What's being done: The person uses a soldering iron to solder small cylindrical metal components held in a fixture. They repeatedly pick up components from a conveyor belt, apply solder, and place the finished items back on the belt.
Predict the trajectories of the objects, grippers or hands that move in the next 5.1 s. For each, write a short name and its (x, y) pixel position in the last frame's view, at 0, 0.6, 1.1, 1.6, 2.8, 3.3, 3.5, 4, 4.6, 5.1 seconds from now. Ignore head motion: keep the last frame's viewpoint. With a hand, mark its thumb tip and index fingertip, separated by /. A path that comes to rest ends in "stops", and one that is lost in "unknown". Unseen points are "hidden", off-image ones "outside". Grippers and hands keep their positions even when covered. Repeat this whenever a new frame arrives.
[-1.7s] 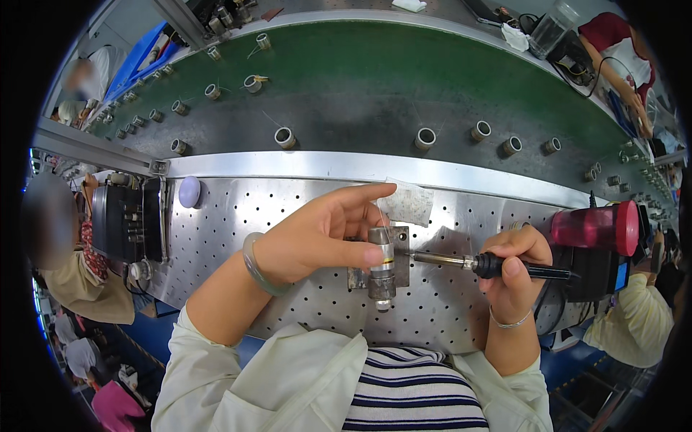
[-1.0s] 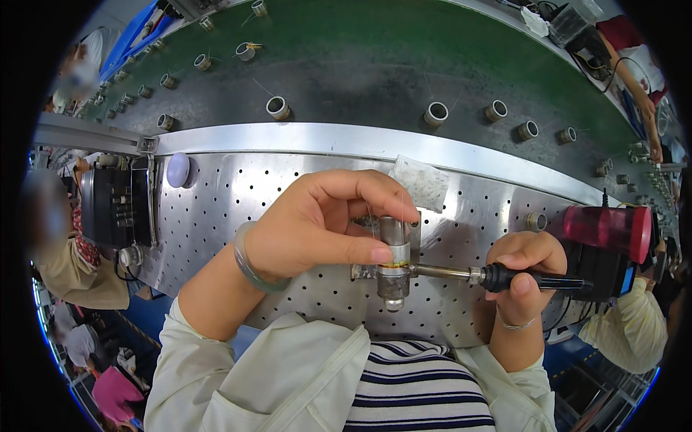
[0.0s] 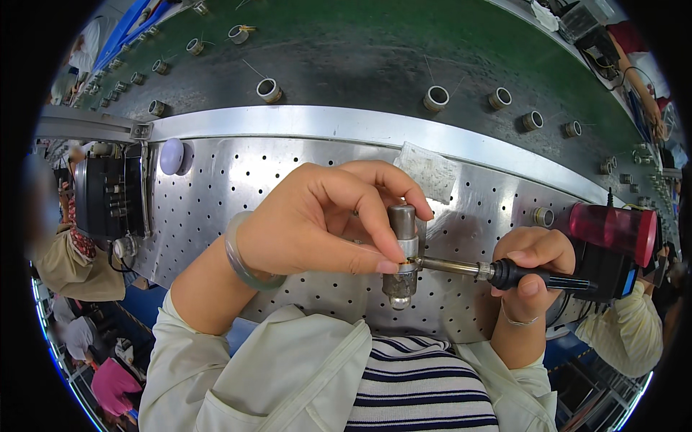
black-handled soldering iron: (504, 273) (503, 278) (522, 270) (508, 267) (512, 273) (507, 277) (506, 277) (511, 277) (504, 281) (505, 276)
left hand: (386, 274)/(388, 256) (396, 253)/(429, 183) (389, 259)/(422, 169) (390, 265)/(421, 173) (396, 262)/(421, 177) (395, 262)/(422, 175) (395, 260)/(421, 176) (399, 265)/(423, 176) stops
right hand: (519, 287)/(522, 257) (512, 291)/(524, 259) (546, 275)/(539, 251) (528, 279)/(525, 252) (528, 287)/(532, 257) (513, 294)/(527, 261) (511, 291)/(526, 261) (519, 293)/(528, 260) (510, 296)/(522, 264) (519, 290)/(527, 259)

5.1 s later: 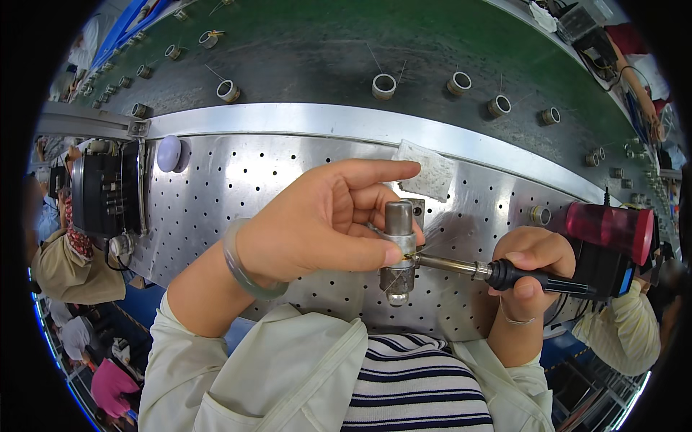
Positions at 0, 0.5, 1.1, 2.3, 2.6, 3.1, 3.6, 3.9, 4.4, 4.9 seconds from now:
black-handled soldering iron: (501, 274) (521, 264) (512, 251) (524, 254) (534, 259) (513, 270) (506, 273) stops
small silver cylindrical coil: (402, 247) (401, 251) (241, 39) (225, 34) stops
small silver cylindrical coil: (458, 83) (458, 83) (458, 83) (448, 74) (419, 152) (404, 251) (411, 250) stops
left hand: (396, 260)/(414, 174) (389, 255)/(421, 173) (256, 45)/(248, 25) (441, 88)/(453, 58) (408, 152)/(412, 136) (391, 249)/(429, 192) (393, 260)/(404, 240) (392, 269)/(398, 253) (393, 269)/(398, 252) (404, 257)/(436, 178)
right hand: (515, 289)/(523, 258) (544, 269)/(538, 247) (525, 246)/(524, 244) (545, 249)/(535, 244) (554, 257)/(546, 250) (533, 268)/(528, 255) (524, 278)/(521, 259) (522, 284)/(523, 262) (516, 289)/(524, 261) (515, 289)/(523, 260)

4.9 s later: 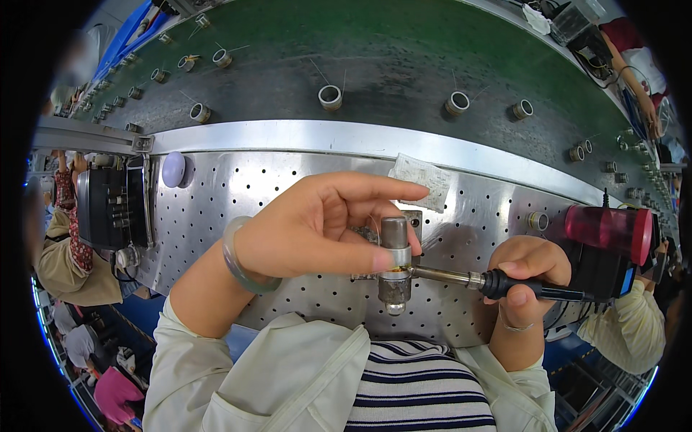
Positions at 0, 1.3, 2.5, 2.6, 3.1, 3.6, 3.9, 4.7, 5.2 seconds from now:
black-handled soldering iron: (495, 284) (501, 279) (500, 282) (501, 284) (503, 279) (532, 263) (530, 264) (521, 279) (524, 268)
small silver cylindrical coil: (397, 260) (403, 259) (406, 259) (407, 259) (408, 258) (396, 154) (252, 37) stops
small silver cylindrical coil: (522, 109) (522, 109) (522, 109) (522, 109) (522, 109) (522, 109) (522, 109) (473, 76) (407, 204)
left hand: (391, 267)/(423, 189) (394, 273)/(415, 193) (396, 275)/(418, 195) (396, 275)/(417, 196) (399, 271)/(420, 194) (383, 163)/(397, 101) (269, 45)/(259, 30) (476, 95)/(475, 80) (402, 217)/(432, 185)
right hand: (504, 295)/(511, 266) (518, 288)/(521, 261) (511, 294)/(519, 264) (508, 296)/(517, 267) (514, 290)/(519, 265) (560, 263)/(549, 251) (554, 261)/(546, 251) (530, 281)/(531, 270) (547, 265)/(538, 255)

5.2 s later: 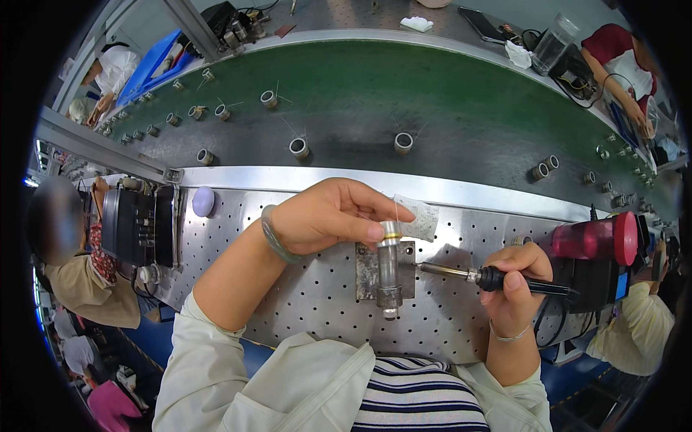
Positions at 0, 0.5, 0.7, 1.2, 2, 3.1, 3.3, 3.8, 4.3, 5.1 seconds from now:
black-handled soldering iron: (490, 279) (486, 283) (488, 284) (484, 282) (481, 293) (485, 286) (479, 283) (481, 286) (480, 291) (479, 292)
small silver cylindrical coil: (389, 233) (391, 276) (388, 275) (391, 271) stops
left hand: (381, 241)/(409, 218) (384, 293)/(407, 220) (376, 282)/(405, 209) (389, 278)/(409, 250) (382, 291)/(382, 277) (386, 280)/(411, 220) (384, 282)/(411, 223) (389, 283)/(412, 223) (389, 283)/(413, 224) unknown
right hand: (509, 274)/(503, 267) (503, 280)/(501, 271) (504, 280)/(502, 271) (497, 287)/(496, 272) (490, 304)/(495, 277) (501, 289)/(501, 271) (492, 290)/(494, 272) (493, 292)/(495, 272) (486, 300)/(494, 276) (484, 304)/(492, 277)

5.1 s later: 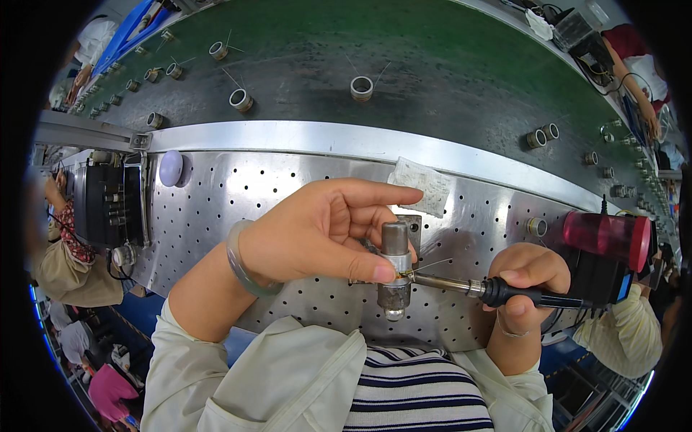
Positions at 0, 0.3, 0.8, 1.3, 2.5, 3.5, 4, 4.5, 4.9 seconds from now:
black-handled soldering iron: (495, 292) (494, 297) (524, 282) (540, 277) (521, 274) (507, 295) stops
small silver cylindrical coil: (398, 268) (398, 267) (396, 256) hidden (261, 45) stops
small silver cylindrical coil: (536, 138) (536, 138) (536, 138) (536, 138) (427, 277) (428, 268) stops
right hand: (499, 306)/(512, 274) (493, 309)/(509, 277) (547, 287)/(539, 264) (557, 278)/(555, 267) (544, 267)/(536, 264) (517, 303)/(524, 278) (514, 306)/(521, 280) (513, 313)/(523, 283) (514, 316)/(524, 283)

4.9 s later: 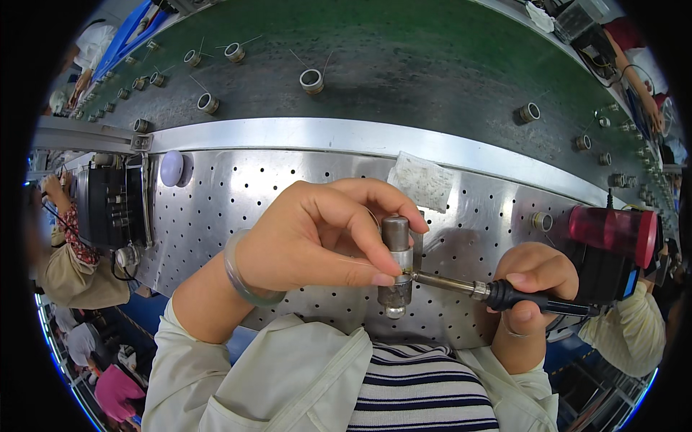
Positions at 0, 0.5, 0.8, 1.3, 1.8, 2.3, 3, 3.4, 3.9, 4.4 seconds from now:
black-handled soldering iron: (501, 295) (499, 290) (496, 289) (508, 279) (506, 280) (501, 282) (502, 283) (535, 261) (539, 261) (543, 287)
small silver cylindrical coil: (401, 262) (397, 265) (400, 266) (401, 268) (404, 267) (403, 266) (405, 267) (398, 235) (389, 64) outside
left hand: (386, 287)/(389, 269) (387, 266)/(422, 201) (393, 273)/(423, 190) (384, 277)/(417, 181) (390, 279)/(416, 188) (391, 278)/(417, 189) (394, 273)/(414, 189) (384, 219)/(408, 148) (287, 27)/(276, 2) (554, 133)/(579, 119)
right hand: (505, 315)/(517, 280) (503, 305)/(514, 273) (501, 302)/(513, 272) (529, 290)/(525, 262) (522, 288)/(523, 264) (514, 289)/(519, 266) (514, 293)/(519, 267) (560, 258)/(548, 247) (558, 258)/(549, 249) (550, 290)/(556, 278)

